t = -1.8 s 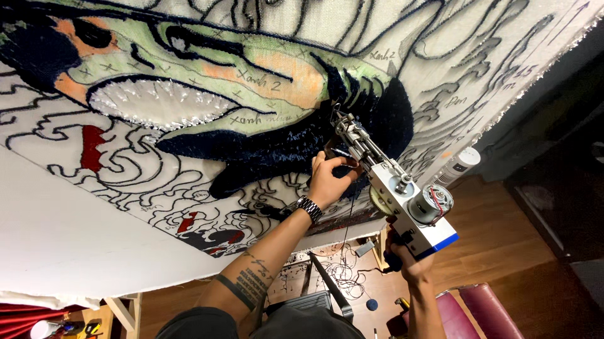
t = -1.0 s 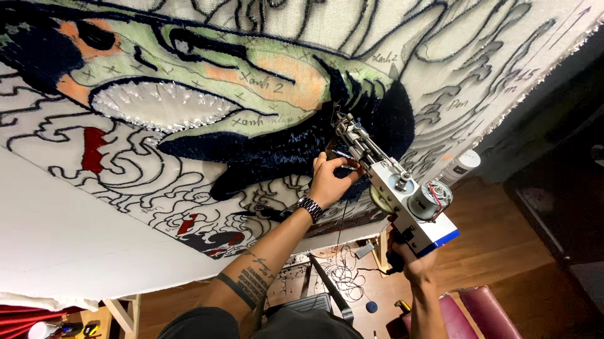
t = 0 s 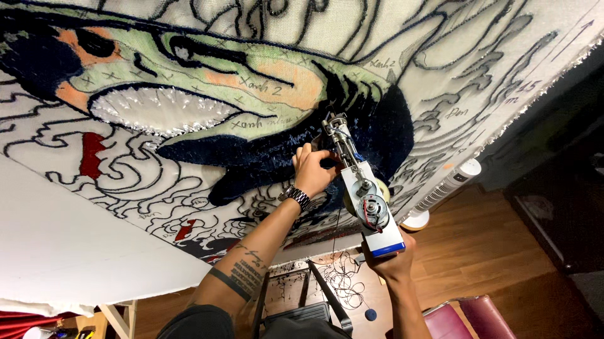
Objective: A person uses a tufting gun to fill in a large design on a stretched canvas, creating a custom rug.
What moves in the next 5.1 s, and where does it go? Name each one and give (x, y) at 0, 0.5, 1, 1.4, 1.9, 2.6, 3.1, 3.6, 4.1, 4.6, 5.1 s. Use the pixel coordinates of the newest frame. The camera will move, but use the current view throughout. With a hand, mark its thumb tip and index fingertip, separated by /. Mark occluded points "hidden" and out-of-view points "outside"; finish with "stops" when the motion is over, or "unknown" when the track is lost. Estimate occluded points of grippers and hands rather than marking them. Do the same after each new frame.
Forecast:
silver and blue tufting gun: (363, 191) (373, 182) (372, 178) (353, 183) (366, 176) (362, 176) (362, 172) (393, 187) (408, 203) (390, 200) (394, 209)
left hand: (342, 165)/(337, 160) (329, 158)/(320, 150) (324, 152)/(313, 142) (318, 148)/(309, 142) (324, 150)/(314, 138) (321, 147)/(313, 124) (325, 141)/(314, 120) (349, 162)/(347, 162) (368, 166)/(364, 168) (352, 175)/(349, 180) (341, 182)/(351, 177)
right hand: (360, 241)/(377, 246) (349, 222)/(353, 227) (350, 220)/(353, 221) (361, 227)/(372, 205) (354, 224)/(357, 225) (351, 226)/(357, 221) (350, 223)/(359, 216) (373, 226)/(380, 225) (398, 254)/(396, 239) (381, 251)/(387, 243) (389, 268)/(382, 255)

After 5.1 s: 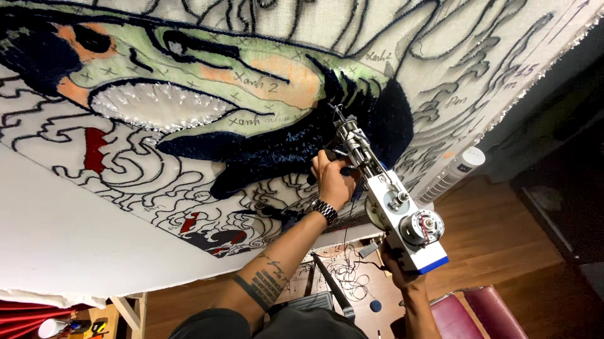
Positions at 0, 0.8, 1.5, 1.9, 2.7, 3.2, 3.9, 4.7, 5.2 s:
silver and blue tufting gun: (392, 200) (400, 199) (422, 203) (429, 206) (408, 183) (404, 178) (404, 179) (362, 178) (368, 173)
left hand: (337, 173)/(348, 168) (360, 166)/(353, 167) (339, 120)/(344, 119) (349, 111)/(350, 113) (346, 147)/(348, 161) (343, 146)/(343, 158) (345, 145)/(343, 158) (321, 138)/(312, 150) (317, 131)/(300, 138)
right hand: (388, 258)/(380, 245) (389, 253)/(387, 250) (424, 261)/(418, 240) (434, 263)/(425, 236) (406, 235)/(401, 215) (402, 225)/(397, 213) (399, 225)/(395, 216) (363, 226)/(373, 224) (347, 211)/(346, 214)

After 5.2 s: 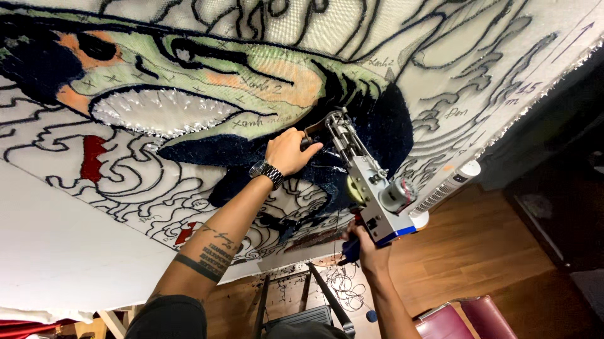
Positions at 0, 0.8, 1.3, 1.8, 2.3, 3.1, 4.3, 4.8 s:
silver and blue tufting gun: (371, 186) (371, 177) (394, 198) (397, 201) (381, 194) (377, 192) (375, 188) (372, 181)
left hand: (319, 144)/(303, 151) (311, 138)/(300, 141) (333, 166)/(322, 121) (323, 146)/(329, 125) (320, 146)/(328, 124) (319, 146)/(327, 123) (325, 155)/(324, 150) (332, 152)/(329, 160)
right hand: (350, 225)/(349, 228) (355, 220)/(358, 220) (381, 251)/(399, 241) (381, 244)/(393, 238) (379, 236)/(390, 228) (385, 243)/(393, 237) (392, 232)/(402, 215) (406, 235)/(403, 189)

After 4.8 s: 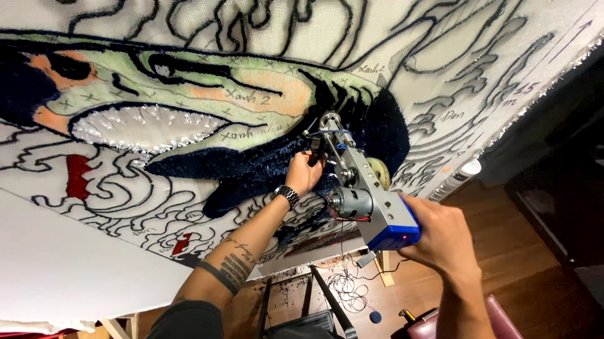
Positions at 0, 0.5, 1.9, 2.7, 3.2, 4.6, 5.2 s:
silver and blue tufting gun: (366, 188) (384, 181) (375, 181) (369, 181) (369, 178) (423, 204) (432, 216)
left hand: (325, 157)/(323, 166) (316, 158)/(308, 169) (298, 151)/(290, 147) (301, 152)/(292, 149) (299, 144)/(290, 149) (353, 145)/(357, 131) (333, 129)/(344, 129)
right hand: (400, 245)/(397, 198) (359, 222)/(378, 219) (368, 235)/(370, 230) (367, 231)/(381, 218) (365, 226)/(376, 215) (416, 253)/(416, 249) (428, 267)/(430, 255)

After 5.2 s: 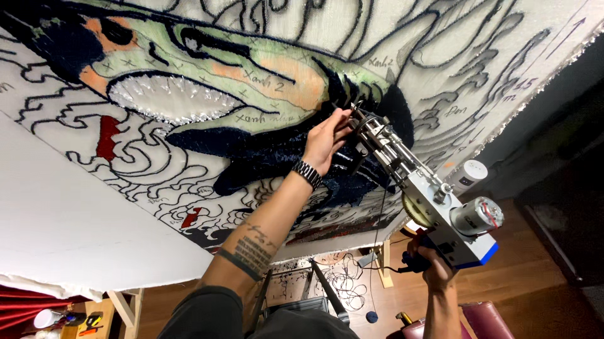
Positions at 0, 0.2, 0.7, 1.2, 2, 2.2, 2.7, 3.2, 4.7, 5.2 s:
silver and blue tufting gun: (428, 200) (428, 199) (419, 195) (415, 196) (420, 198) (420, 198) (407, 187) (406, 185) (361, 172) (381, 166)
left hand: (341, 111)/(351, 112) (337, 156)/(342, 157) (381, 192)/(384, 190) (377, 212)/(381, 203) (370, 218)/(374, 211) (354, 203)/(356, 202) (349, 164)/(349, 159) (348, 165)/(343, 157) (316, 139)/(307, 141) (318, 142)/(308, 150)
right hand: (421, 247)/(423, 236) (420, 247)/(421, 232) (412, 248)/(413, 230) (411, 249)/(410, 232) (415, 253)/(411, 232) (413, 251)/(410, 232) (402, 237)/(405, 218) (400, 234)/(404, 218) (370, 221)/(381, 195) (375, 212)/(371, 209)

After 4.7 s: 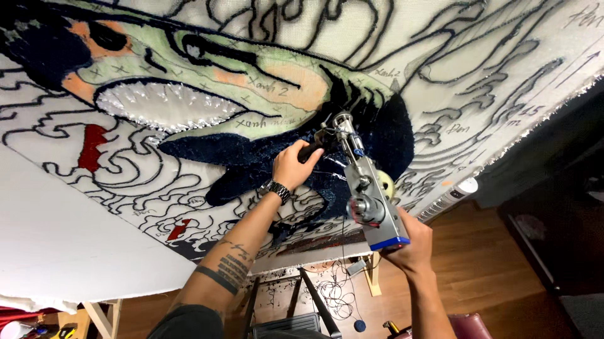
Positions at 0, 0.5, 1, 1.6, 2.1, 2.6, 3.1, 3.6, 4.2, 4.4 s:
silver and blue tufting gun: (366, 188) (387, 183) (376, 183) (378, 180) (393, 188) (424, 216) (423, 216) (419, 203) (410, 194) (392, 187)
left hand: (321, 152)/(310, 152) (323, 155)/(312, 163) (320, 150)/(306, 157) (318, 144)/(305, 153) (336, 160)/(324, 164) (374, 180)/(367, 182) (373, 185)/(373, 189) (366, 182)/(356, 184) (365, 174)/(364, 170) (351, 163)/(346, 161)
right hand: (375, 239)/(387, 213) (379, 230)/(376, 227) (369, 232)/(377, 227) (371, 220)/(379, 221) (380, 235)/(381, 234) (418, 272)/(414, 249) (420, 273)/(419, 254) (415, 260)/(414, 246) (401, 252)/(403, 244) (378, 238)/(386, 236)

